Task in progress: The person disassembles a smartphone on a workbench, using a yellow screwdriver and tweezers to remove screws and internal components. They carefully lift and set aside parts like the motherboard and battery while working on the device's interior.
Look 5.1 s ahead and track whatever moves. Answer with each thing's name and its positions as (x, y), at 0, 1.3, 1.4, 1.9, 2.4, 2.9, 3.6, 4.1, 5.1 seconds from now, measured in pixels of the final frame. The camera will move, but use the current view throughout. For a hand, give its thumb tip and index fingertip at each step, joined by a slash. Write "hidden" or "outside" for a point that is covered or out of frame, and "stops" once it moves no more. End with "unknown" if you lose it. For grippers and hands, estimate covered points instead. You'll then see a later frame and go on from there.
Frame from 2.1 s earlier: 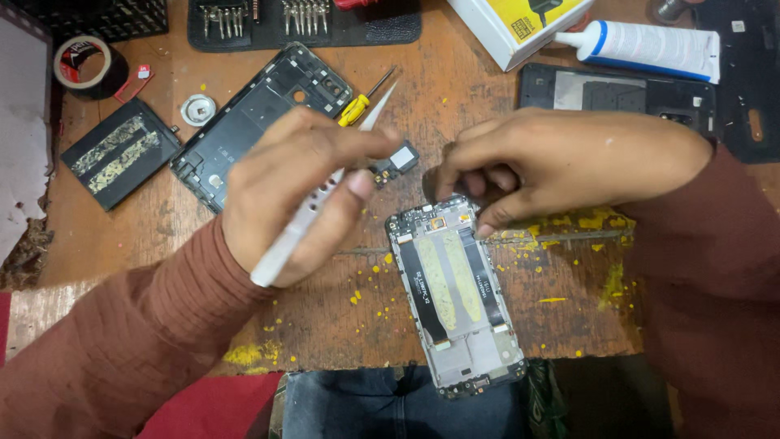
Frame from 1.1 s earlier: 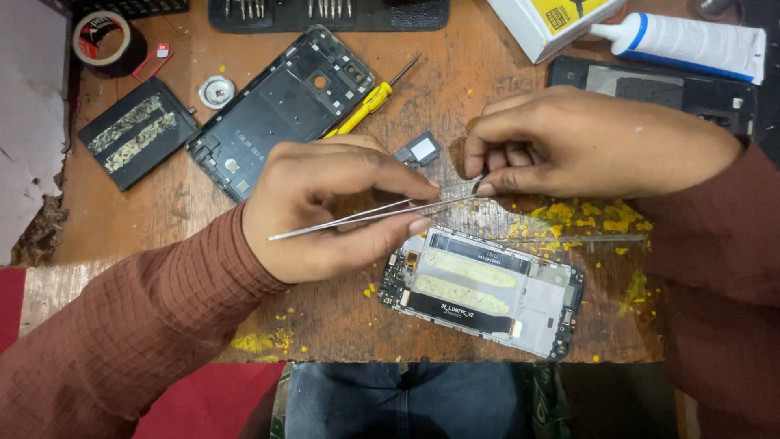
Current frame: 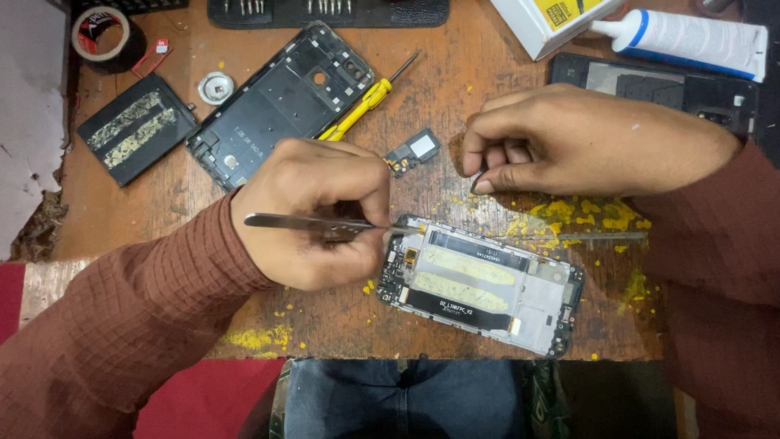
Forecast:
metal tweezers: (335, 226) (342, 232) (325, 224) (180, 90) (270, 188) (421, 279) (426, 270) (439, 253) (440, 253)
left hand: (371, 239)/(361, 227) (385, 240)/(369, 232) (384, 231)/(361, 230) (248, 96)/(233, 89) (349, 177)/(338, 166) (443, 285)/(460, 262) (448, 281)/(463, 257) (455, 274)/(475, 248) (461, 271)/(476, 247)

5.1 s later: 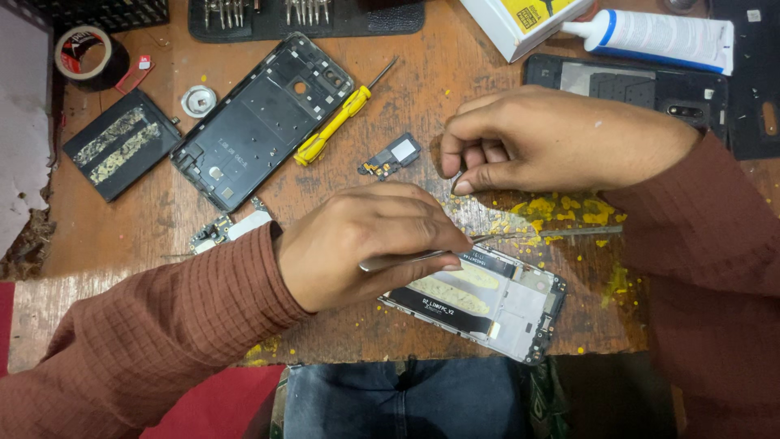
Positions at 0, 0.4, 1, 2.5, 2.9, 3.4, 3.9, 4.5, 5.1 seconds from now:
metal tweezers: (429, 254) (427, 252) (386, 223) (359, 212) (365, 183) (337, 173) (376, 266) (374, 243) (369, 216)
opened smartphone chassis with flex cables: (470, 293) (470, 293) (470, 293) (470, 293) (470, 293) (486, 259) (520, 236) (514, 234) (510, 241)
small black phone component: (456, 183) (456, 183) (459, 182) (454, 187) (454, 204) (453, 226) (475, 202) (469, 201) hidden
left hand: (450, 271)/(464, 246) (446, 268)/(461, 247) (428, 234)/(431, 217) (384, 209)/(402, 181) (372, 202)/(397, 168) (377, 173)/(383, 134) (399, 257)/(411, 247) (374, 250)/(405, 214) (364, 175)/(385, 142)
right hand: (452, 197)/(449, 175) (452, 196)/(449, 176) (467, 191)/(450, 173) (452, 200)/(444, 179) (452, 224)/(442, 194) (470, 228)/(420, 210) (506, 191)/(452, 203) (478, 201)/(452, 202) (467, 219)/(461, 196)

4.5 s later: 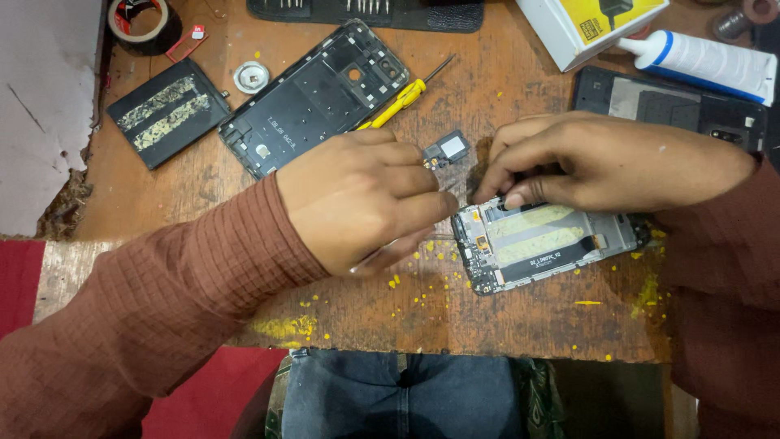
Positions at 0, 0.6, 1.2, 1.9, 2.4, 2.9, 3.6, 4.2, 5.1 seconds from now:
metal tweezers: (412, 232) (409, 206) stops
opened smartphone chassis with flex cables: (546, 239) (540, 246) stops
yellow screwdriver: (400, 102) (400, 102) (408, 97) (415, 83) (409, 98) (462, 182) (483, 206) (476, 196) (481, 202)
left hand: (407, 239)/(445, 207) (407, 165)/(431, 135) (387, 122)/(376, 114) (376, 113)/(382, 95) (391, 126)/(420, 81) (455, 224)/(485, 155) (464, 231)/(494, 173) (461, 222)/(485, 165) (461, 224)/(489, 169)
right hand: (511, 203)/(484, 202) (498, 220)/(493, 197) (488, 226)/(494, 201) (491, 223)/(494, 199) (490, 226)/(492, 199) (493, 222)/(487, 198) (501, 225)/(492, 191) (492, 224)/(490, 194) (495, 225)/(500, 197)

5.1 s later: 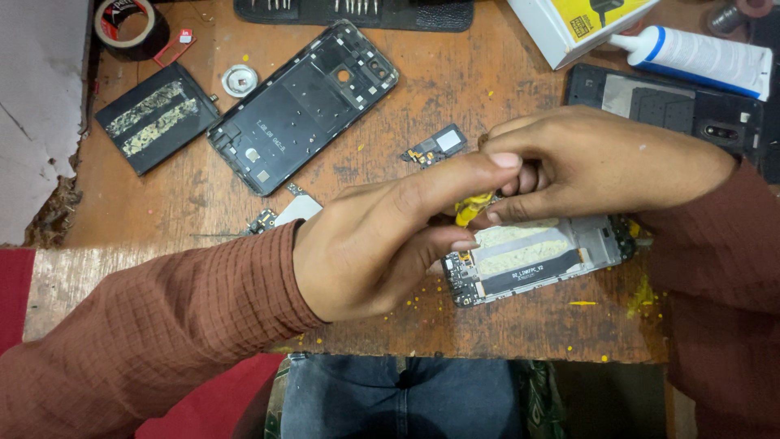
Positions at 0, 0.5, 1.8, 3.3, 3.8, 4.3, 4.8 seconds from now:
yellow screwdriver: (472, 209) (483, 229) (477, 245) hidden (462, 238) (451, 234) (440, 230)
left hand: (453, 228)/(480, 174) (470, 258)/(500, 190) (480, 276)/(502, 214) (475, 255)/(501, 209) (469, 257)/(495, 190) (463, 267)/(501, 189) (458, 261)/(482, 171)
right hand: (489, 225)/(494, 195) (506, 220)/(488, 193) (496, 226)/(492, 202) (498, 225)/(493, 200) (494, 221)/(491, 194) stops

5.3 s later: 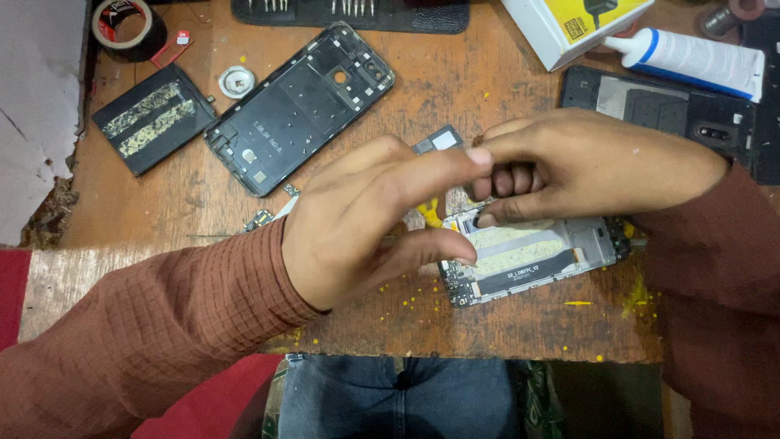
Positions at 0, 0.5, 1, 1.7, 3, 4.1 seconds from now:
yellow screwdriver: (430, 213) (427, 209) (426, 221) (439, 246) hidden hidden
left hand: (465, 265)/(462, 159) (467, 249)/(453, 155) (465, 245)/(475, 181) (452, 243)/(461, 217) (465, 268)/(506, 221) (463, 267)/(500, 227)
right hand: (483, 225)/(478, 192) (469, 240)/(448, 213) (472, 264)/(455, 248) (469, 253)/(448, 234) (477, 246)/(467, 229) (478, 246)/(464, 226)

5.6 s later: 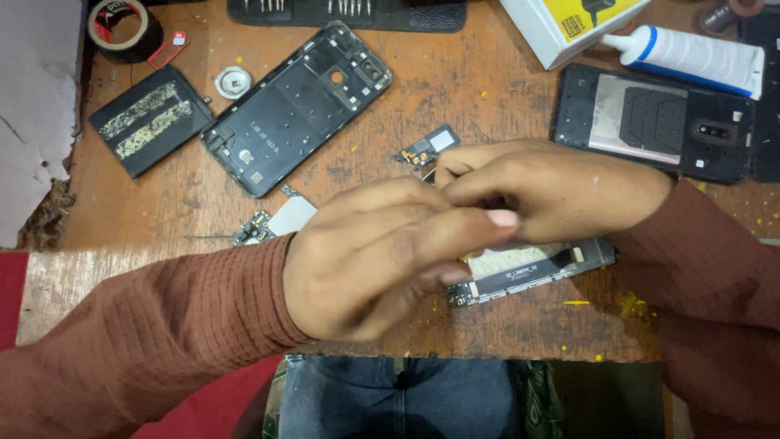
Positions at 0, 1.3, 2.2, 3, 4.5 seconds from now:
metal tweezers: (428, 174) (428, 174) (428, 174) (428, 174) (413, 195)
yellow screwdriver: (464, 257) hidden (473, 252) (457, 235) (514, 180)
left hand: (465, 270)/(506, 212) (476, 298)/(504, 232) (471, 271)/(501, 213) (476, 293)/(428, 215) (381, 213)/(442, 174)
right hand: (479, 248)/(453, 227) (474, 247)/(449, 228) (472, 247)/(451, 224) (469, 296)/(455, 266) (514, 213)/(505, 222)

